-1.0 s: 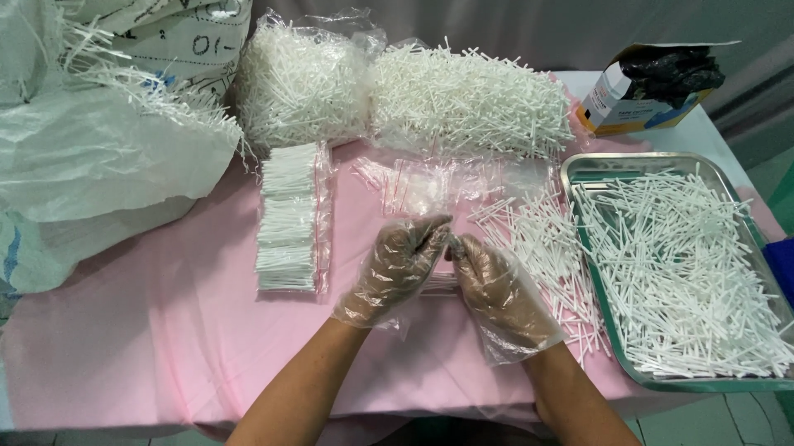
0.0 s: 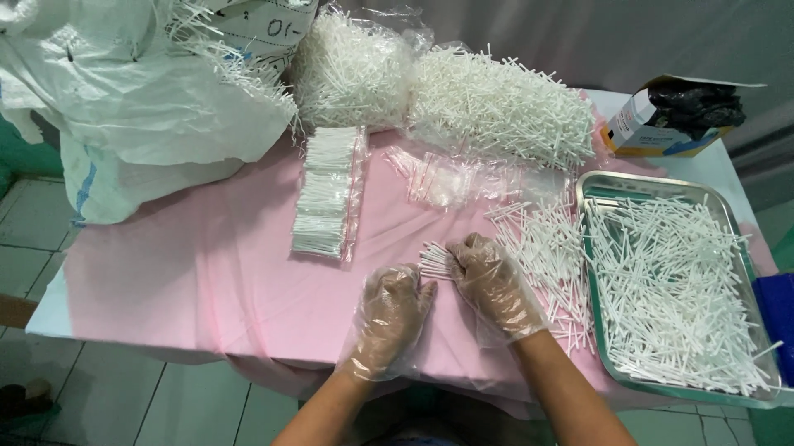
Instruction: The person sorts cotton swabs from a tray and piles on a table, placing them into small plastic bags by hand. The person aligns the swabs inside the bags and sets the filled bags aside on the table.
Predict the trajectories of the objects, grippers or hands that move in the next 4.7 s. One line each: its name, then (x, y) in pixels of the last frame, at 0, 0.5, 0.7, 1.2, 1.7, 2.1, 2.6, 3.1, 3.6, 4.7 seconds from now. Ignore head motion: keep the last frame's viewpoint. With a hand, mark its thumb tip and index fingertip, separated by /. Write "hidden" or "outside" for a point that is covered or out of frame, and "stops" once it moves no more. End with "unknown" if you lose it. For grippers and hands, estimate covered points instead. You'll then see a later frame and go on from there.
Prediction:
small pinch of white cotton swabs: hidden hidden hidden hidden hidden hidden hidden hidden (510, 261) (457, 267)
left hand: (438, 285)/(417, 281) (433, 258)/(427, 237) (467, 303)/(440, 208) (463, 271)/(451, 209) (463, 288)/(452, 216) (456, 278)/(445, 232) (441, 290)/(439, 270) (436, 285)/(437, 273) (464, 282)/(464, 261) (466, 263)/(462, 271)
right hand: (455, 264)/(451, 252) (472, 279)/(467, 268) (464, 278)/(466, 262) (466, 272)/(465, 256) (473, 272)/(471, 256) (539, 273)/(542, 271) (537, 276)/(524, 262) (522, 272)/(524, 265) (506, 271)/(500, 263) (472, 273)/(464, 268)

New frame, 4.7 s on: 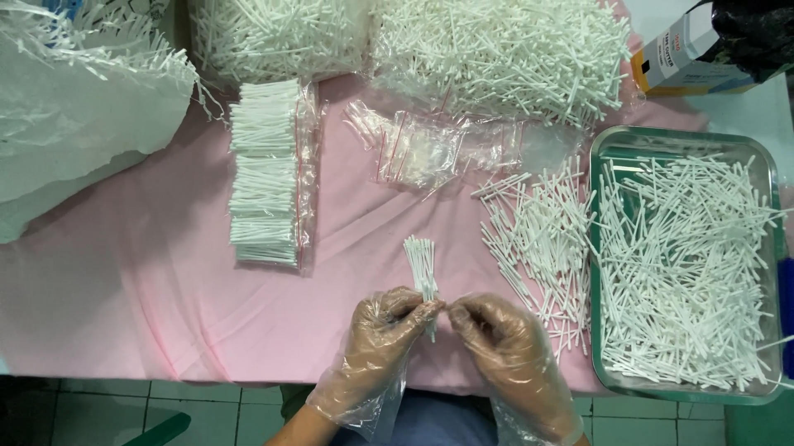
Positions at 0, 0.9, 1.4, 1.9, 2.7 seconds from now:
small pinch of white cotton swabs: (431, 310) (433, 282) (446, 268) hidden hidden
left hand: (442, 308)/(438, 316) (443, 299)/(444, 295) (442, 308)/(408, 252) (424, 299)/(403, 261) (411, 312)/(397, 281)
right hand: (449, 322)/(440, 310) (435, 310)/(422, 304) (459, 280)/(457, 282) (436, 285)/(429, 283) (522, 311)/(508, 279)

